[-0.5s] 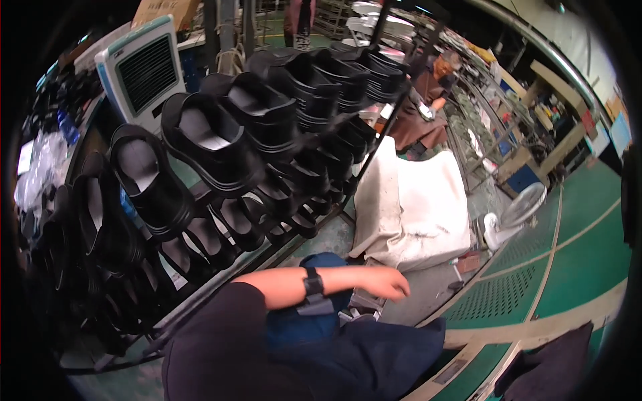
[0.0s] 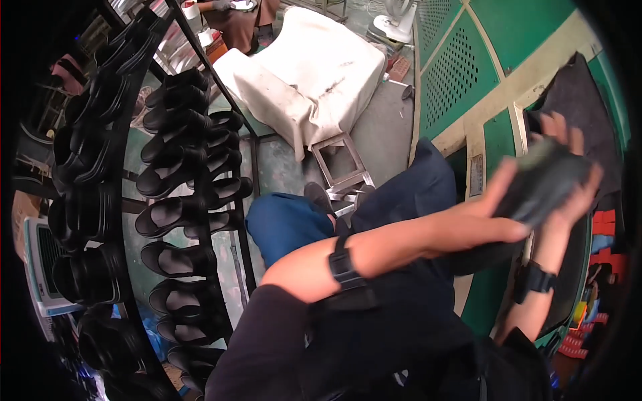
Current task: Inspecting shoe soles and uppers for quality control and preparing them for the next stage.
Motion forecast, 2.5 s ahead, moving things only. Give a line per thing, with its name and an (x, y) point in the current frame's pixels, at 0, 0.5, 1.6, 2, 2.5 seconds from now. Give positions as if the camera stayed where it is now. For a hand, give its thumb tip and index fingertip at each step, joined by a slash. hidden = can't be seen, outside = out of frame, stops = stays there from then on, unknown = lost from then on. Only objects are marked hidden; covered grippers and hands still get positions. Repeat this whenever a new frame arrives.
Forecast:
black shoe: (534, 192) (366, 219) (368, 225) (363, 230) (360, 227)
left hand: (500, 219)/(493, 172) (347, 212)/(364, 213) (352, 173)/(358, 179) (353, 174)/(362, 178) (351, 178)/(356, 179)
right hand: (578, 168)/(559, 143) (383, 160)/(376, 166) (380, 163)/(374, 168) (376, 168)/(369, 173) (375, 165)/(367, 174)

